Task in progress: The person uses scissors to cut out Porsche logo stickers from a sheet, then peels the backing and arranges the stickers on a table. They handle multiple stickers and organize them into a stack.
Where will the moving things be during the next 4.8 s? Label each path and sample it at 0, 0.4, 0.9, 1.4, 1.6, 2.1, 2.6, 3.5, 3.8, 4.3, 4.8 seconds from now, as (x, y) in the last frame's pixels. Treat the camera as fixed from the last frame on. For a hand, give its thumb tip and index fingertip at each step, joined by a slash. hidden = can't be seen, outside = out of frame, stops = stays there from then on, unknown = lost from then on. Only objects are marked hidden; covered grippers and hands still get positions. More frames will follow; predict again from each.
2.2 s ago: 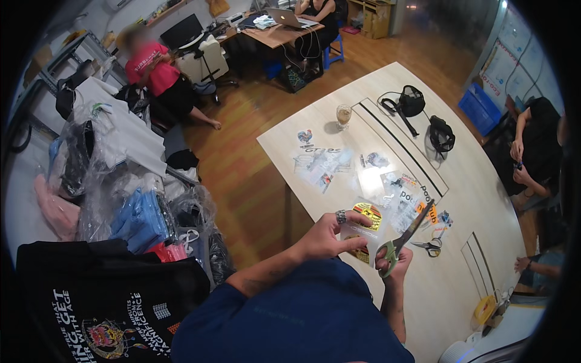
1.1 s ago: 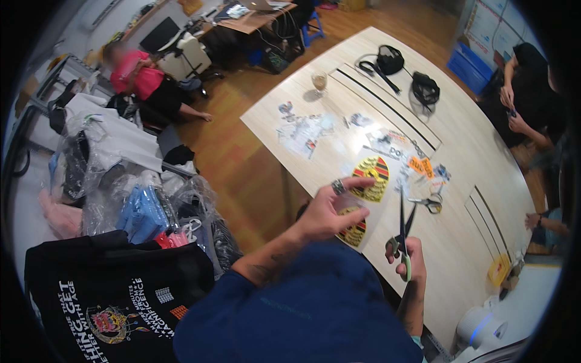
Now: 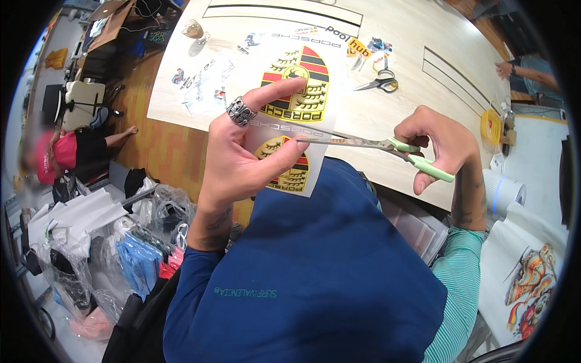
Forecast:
green-handled scissors: (386, 147) (391, 144) (390, 146) (393, 149) (395, 151) (392, 151) (396, 152) (374, 133) (369, 136) (374, 123) (392, 117)
Porsche crest sticker: (297, 83) (314, 84) (318, 92) (324, 100) (326, 100) (327, 96) (324, 96) (343, 120) (344, 129) (338, 120) (348, 119)
Porsche crest sticker: (282, 164) (298, 161) (306, 165) (311, 164) (312, 166) (314, 172) (315, 179) (336, 170) (338, 175) (336, 175) (331, 168)
left hand: (303, 142)/(299, 83) (319, 140)/(317, 84) (324, 146)/(321, 90) (331, 147)/(325, 92) (330, 147)/(327, 92) (330, 153)/(322, 85) (332, 158)/(320, 88) (353, 139)/(353, 131) (351, 147)/(352, 141) (351, 142)/(351, 136) (347, 152)/(351, 130)
right hand: (413, 197)/(426, 153) (412, 192)/(428, 154) (408, 193)/(428, 156) (417, 198)/(429, 161) (417, 198)/(430, 161) (421, 207)/(433, 157) (417, 204)/(415, 162) (364, 153)/(359, 151) (359, 152)/(355, 153) (350, 146)/(352, 131) (366, 141)/(363, 119)

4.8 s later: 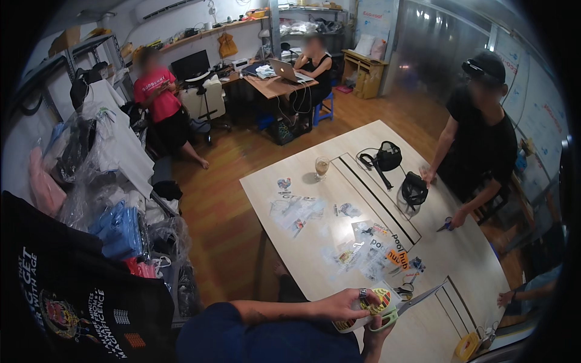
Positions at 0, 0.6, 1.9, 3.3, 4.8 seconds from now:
green-handled scissors: (401, 309) (406, 316) (408, 315) (401, 311) (400, 278)
Porsche crest sticker: (379, 299) (391, 303) (390, 301) (384, 297) (371, 277)
Porsche crest sticker: (349, 320) (346, 318) (354, 312) (357, 305) (340, 309)
left hand: (368, 314)/(377, 305) (310, 308)/(344, 302) (317, 238)/(348, 233) (326, 252)/(353, 246) (352, 300)/(368, 283)
right hand: (379, 316)/(383, 305) (384, 316)/(392, 305) (385, 314)/(391, 308) (376, 310)/(386, 301) (371, 288)/(370, 292)

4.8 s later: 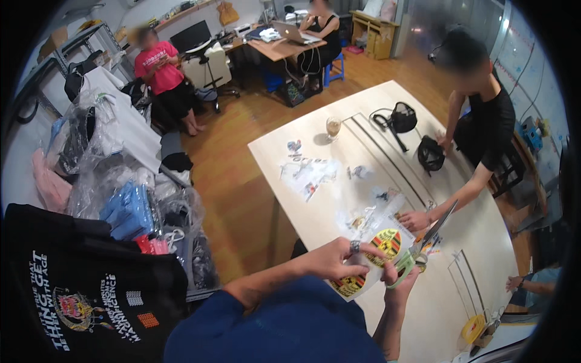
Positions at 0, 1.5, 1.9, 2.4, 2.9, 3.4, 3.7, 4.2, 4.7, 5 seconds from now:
green-handled scissors: (417, 249) (414, 286) (414, 288) (412, 290) (412, 290) (413, 290) (412, 289) (411, 288) (414, 287) (410, 280)
Porsche crest sticker: (386, 245) (400, 227) (402, 238) (399, 241) (401, 241) (400, 239) (398, 239) (397, 239) (397, 241) (391, 240)
Porsche crest sticker: (351, 280) (370, 275) (369, 283) (367, 286) (367, 287) (366, 286) (365, 286) (363, 285) (359, 285) (355, 282)
left hand: (365, 271)/(383, 253) (384, 269)/(404, 234) (384, 276)/(405, 241) (381, 279)/(404, 241) (382, 280)/(405, 240) (380, 279)/(404, 238) (380, 278)/(403, 238) (379, 279)/(400, 237) (382, 280)/(399, 244) (380, 274)/(398, 243)
right hand: (385, 258)/(385, 262) (428, 325)/(433, 300) (430, 325)/(433, 302) (425, 324)/(432, 304) (425, 324)/(431, 305) (429, 324)/(434, 303) (427, 324)/(435, 301) (423, 322)/(429, 304) (423, 318)/(433, 298) (423, 309)/(423, 294)

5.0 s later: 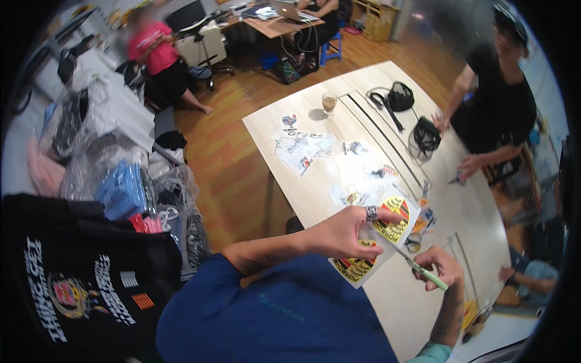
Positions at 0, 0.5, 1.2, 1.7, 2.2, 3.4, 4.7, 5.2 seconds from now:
green-handled scissors: (411, 262) (408, 257) (408, 258) (406, 262) (409, 268) (409, 271) stops
left hand: (382, 253)/(401, 221) (379, 254)/(398, 222) (381, 252)/(401, 223) (379, 251)/(400, 224) (383, 252)/(396, 217) (384, 257)/(397, 213) (379, 254)/(399, 207) (379, 258)/(399, 208)
right hand: (424, 293)/(424, 278) (428, 291)/(422, 279) (427, 290)/(421, 282) (425, 294)/(420, 282) (424, 298)/(426, 282) (419, 303)/(426, 289) (418, 300)/(427, 289) (417, 300)/(432, 289)

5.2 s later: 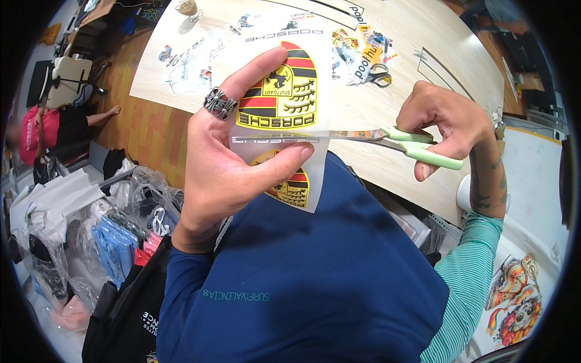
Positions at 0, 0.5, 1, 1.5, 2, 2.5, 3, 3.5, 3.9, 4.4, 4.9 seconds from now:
green-handled scissors: (381, 137) (385, 140) (384, 139) (386, 139) (387, 140) (389, 140) (392, 144) stops
Porsche crest sticker: (280, 85) (282, 87) (280, 84) (284, 83) (284, 81) (293, 85) (302, 92) (306, 95) (307, 94) (301, 90) (301, 89)
Porsche crest sticker: (282, 180) (282, 185) (281, 182) (287, 186) (291, 184) (296, 186) (300, 184) (302, 174) (307, 176) stops
left hand: (301, 153)/(283, 54) (302, 153)/(282, 52) (299, 152)/(282, 50) (308, 156)/(282, 46) (312, 153)/(279, 45) (321, 157)/(290, 49) (322, 163)/(307, 61) (329, 155)/(315, 68) (331, 157)/(313, 67) (329, 158)/(299, 57) (332, 163)/(301, 56)
right hand: (412, 181)/(430, 145) (415, 184)/(434, 147) (414, 182)/(437, 145) (416, 183)/(437, 145) (415, 183)/(437, 145) (416, 184)/(440, 144) (420, 185)/(439, 148) (422, 183)/(436, 149) (428, 185)/(434, 157) (423, 188)/(429, 163) (422, 187)/(429, 162)

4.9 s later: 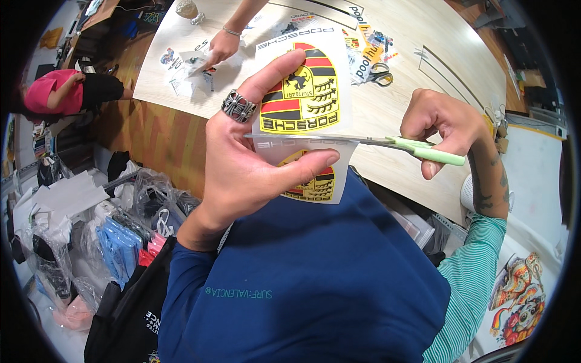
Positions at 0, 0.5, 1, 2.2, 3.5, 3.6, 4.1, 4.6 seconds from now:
green-handled scissors: (392, 142) (393, 146) (395, 149) (400, 145) (332, 121) stops
Porsche crest sticker: (300, 87) (301, 88) (306, 96) (312, 82) (331, 142) (311, 134) (161, 156) (147, 170)
Porsche crest sticker: (307, 176) (309, 177) (309, 183) (311, 171) (234, 145) (231, 140) (160, 156) (146, 169)
left hand: (332, 159)/(300, 55) (333, 166)/(299, 54) (338, 172)/(304, 62) (340, 158)/(305, 60) (246, 160)/(219, 118) (241, 159)/(211, 117) (146, 173)/(148, 145) (136, 179)/(142, 166)
right hand: (422, 182)/(429, 158) (423, 186)/(430, 161) (422, 187)/(429, 163) (420, 178)/(430, 161) (338, 135)/(328, 127) (320, 132)/(312, 121) (170, 154)/(174, 153) (151, 171)/(158, 169)

